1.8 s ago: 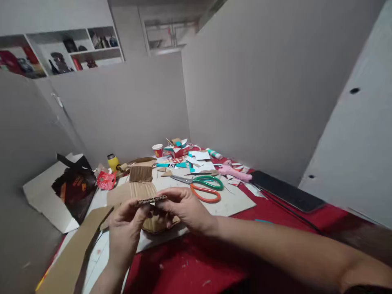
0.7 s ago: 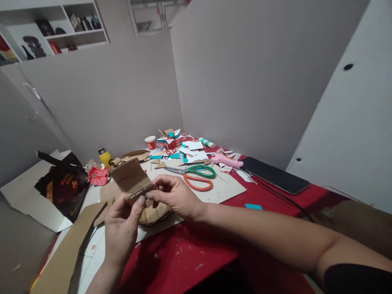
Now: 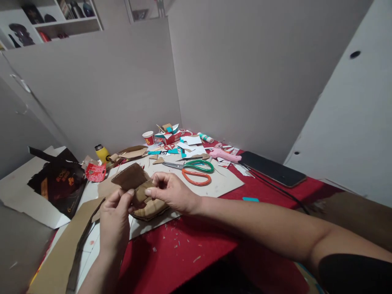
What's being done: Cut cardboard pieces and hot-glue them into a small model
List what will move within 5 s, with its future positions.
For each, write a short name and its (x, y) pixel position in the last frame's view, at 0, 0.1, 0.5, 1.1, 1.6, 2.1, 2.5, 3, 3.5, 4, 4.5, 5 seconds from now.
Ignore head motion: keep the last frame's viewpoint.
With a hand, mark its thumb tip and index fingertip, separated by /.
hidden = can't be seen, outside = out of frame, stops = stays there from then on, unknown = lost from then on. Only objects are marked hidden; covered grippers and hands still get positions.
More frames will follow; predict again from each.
small corrugated cardboard strip: (135, 184) (135, 182) (135, 186) (136, 186) (137, 188) (121, 183) (118, 183) (110, 184) (112, 186) (115, 185) (117, 187) (123, 187)
scissors with orange and green handles: (186, 167) (186, 167) (186, 167) (186, 167) (186, 167) (184, 169) (186, 161) (181, 199) (173, 205) (177, 206) stops
left hand: (135, 189)/(132, 204) (133, 188)/(128, 199) (141, 189)/(140, 190) (152, 193)/(150, 187) (152, 194)/(151, 189) (132, 185)/(132, 182) (128, 186)/(129, 184) (122, 185)/(122, 182) (122, 186)/(124, 184) (126, 187)/(128, 191) (126, 187)/(128, 191) (133, 189)/(133, 187)
right hand: (143, 193)/(156, 191) (143, 193)/(154, 189) (149, 195)/(153, 178) (152, 196)/(151, 181) (147, 195)/(155, 196) (203, 177)/(199, 175) (191, 167)/(199, 167) (189, 215)/(194, 210) (180, 220)/(191, 216) (185, 216)/(201, 215) (184, 218)/(201, 219) (184, 216)/(194, 219)

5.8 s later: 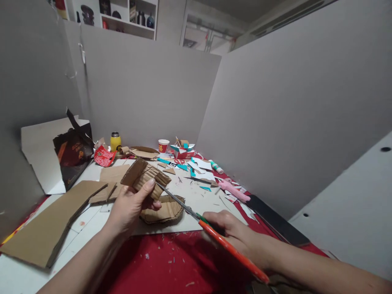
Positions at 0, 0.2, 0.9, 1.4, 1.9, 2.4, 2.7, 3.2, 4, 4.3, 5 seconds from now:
small corrugated cardboard strip: (146, 177) (145, 174) (150, 177) (151, 179) (153, 181) (153, 181) (153, 180) (154, 182) (137, 170) (142, 175) (143, 176)
scissors with orange and green handles: (201, 220) (199, 217) (196, 219) (197, 221) (194, 220) (195, 221) (195, 221) (195, 221) (196, 221) (190, 215) (191, 210)
left hand: (156, 180)/(153, 176) (156, 182)/(154, 182) (162, 186)/(161, 176) (164, 187)/(163, 184) (165, 190)/(162, 183) (165, 188)/(162, 183) (166, 188)/(162, 183) (167, 191)/(162, 186) (148, 176)/(146, 174) (155, 182)/(151, 175) (157, 181)/(149, 167)
right hand: (199, 233)/(218, 239) (196, 232)/(211, 238) (193, 230)/(204, 237) (197, 237)/(211, 242) (189, 230)/(199, 236) (191, 233)/(205, 238) (190, 233)/(206, 239) (192, 233)/(202, 238) (191, 234)/(197, 237) (188, 228)/(194, 226) (192, 225)/(200, 222)

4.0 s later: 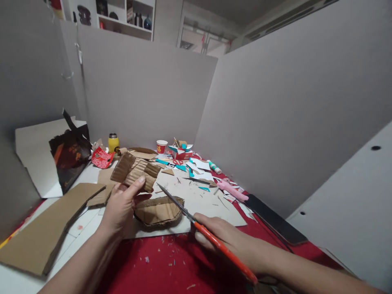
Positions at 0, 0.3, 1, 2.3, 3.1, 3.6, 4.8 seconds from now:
small corrugated cardboard strip: (136, 171) (140, 176) (142, 178) (145, 180) (149, 183) (147, 181) (154, 184)
scissors with orange and green handles: (195, 222) (191, 216) (192, 211) (190, 212) (190, 212) (190, 210) (207, 196)
left hand: (147, 178)/(145, 176) (154, 184)/(150, 176) (156, 183)/(148, 169) (160, 185)/(153, 173) (165, 187)/(155, 175) (163, 187)/(157, 178) (162, 189)/(162, 178)
right hand: (192, 235)/(197, 239) (188, 230)/(194, 227) (192, 226)/(200, 223) (194, 224)/(198, 223) (193, 224)/(197, 219) (193, 223)/(196, 217) (198, 194)/(192, 176)

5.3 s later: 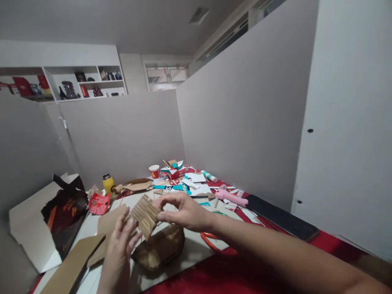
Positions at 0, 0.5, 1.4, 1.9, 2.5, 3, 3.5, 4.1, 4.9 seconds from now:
small corrugated cardboard strip: (146, 216) (152, 228) (148, 224) (142, 222) (135, 219) (134, 220) (127, 214) (136, 208) (137, 209)
scissors with orange and green handles: (209, 238) (209, 238) (209, 238) (209, 238) (200, 228) (206, 219) (176, 227) (183, 226) (186, 225)
left hand: (134, 218)/(131, 208) (157, 235)/(154, 227) (156, 230)/(151, 218) unknown
right hand: (158, 219)/(159, 217) (159, 226)/(160, 227) (158, 230)/(159, 227) (162, 226)/(161, 212) (225, 236)/(218, 236) (216, 228)/(220, 227) (184, 249)/(191, 240) (189, 241)/(195, 239) (190, 238)/(197, 240)

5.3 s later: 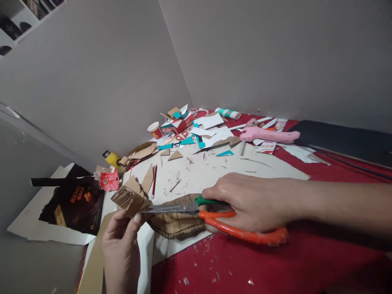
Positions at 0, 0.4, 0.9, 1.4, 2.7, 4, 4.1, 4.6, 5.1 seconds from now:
small corrugated cardboard strip: (130, 198) (130, 200) (128, 201) (129, 202) (135, 200) (134, 204) (134, 204) (135, 203) (133, 206)
left hand: (138, 213)/(129, 211) (136, 215)/(131, 209) (137, 220)/(129, 213) (133, 220)/(125, 216) (139, 218)/(130, 215) (138, 218)/(133, 220) (137, 218)/(132, 220) (142, 223)/(139, 218) (139, 225)/(134, 223)
right hand: (210, 219)/(224, 215) (211, 225)/(221, 219) (214, 225)/(225, 218) (212, 220)/(226, 212) (214, 220)/(225, 214) (210, 226)/(224, 220) (210, 226)/(224, 220) (214, 221)/(223, 209) (217, 221)/(229, 213)

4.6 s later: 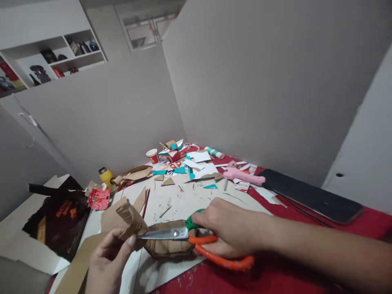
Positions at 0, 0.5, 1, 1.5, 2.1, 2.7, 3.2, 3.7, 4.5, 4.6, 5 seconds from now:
small corrugated cardboard strip: (131, 219) (129, 222) (133, 227) (133, 220) (120, 220) (123, 218) (123, 216) (128, 215) (126, 216) (127, 214) (133, 214)
scissors with orange and green handles: (189, 234) (191, 235) (193, 242) (189, 235) (192, 229) (189, 240) (188, 244) (190, 243) (191, 248) (192, 248) (191, 253)
left hand: (136, 239)/(132, 235) (132, 241)/(127, 239) (133, 241)/(129, 239) (137, 238)/(137, 232) (115, 224)/(109, 215) (125, 230)/(119, 217) (127, 230)/(118, 217) (132, 232)/(126, 222) (123, 233)/(122, 220) (124, 234)/(123, 221) (126, 239)/(132, 230)
right hand: (199, 245)/(207, 236) (201, 245)/(211, 239) (200, 249)/(214, 251) (198, 242)/(207, 237) (201, 240)/(216, 241) (192, 248)/(210, 272) (190, 249)/(206, 279) (191, 250)/(213, 272) (194, 265)/(220, 271) (195, 260)/(220, 274) (195, 260)/(215, 287)

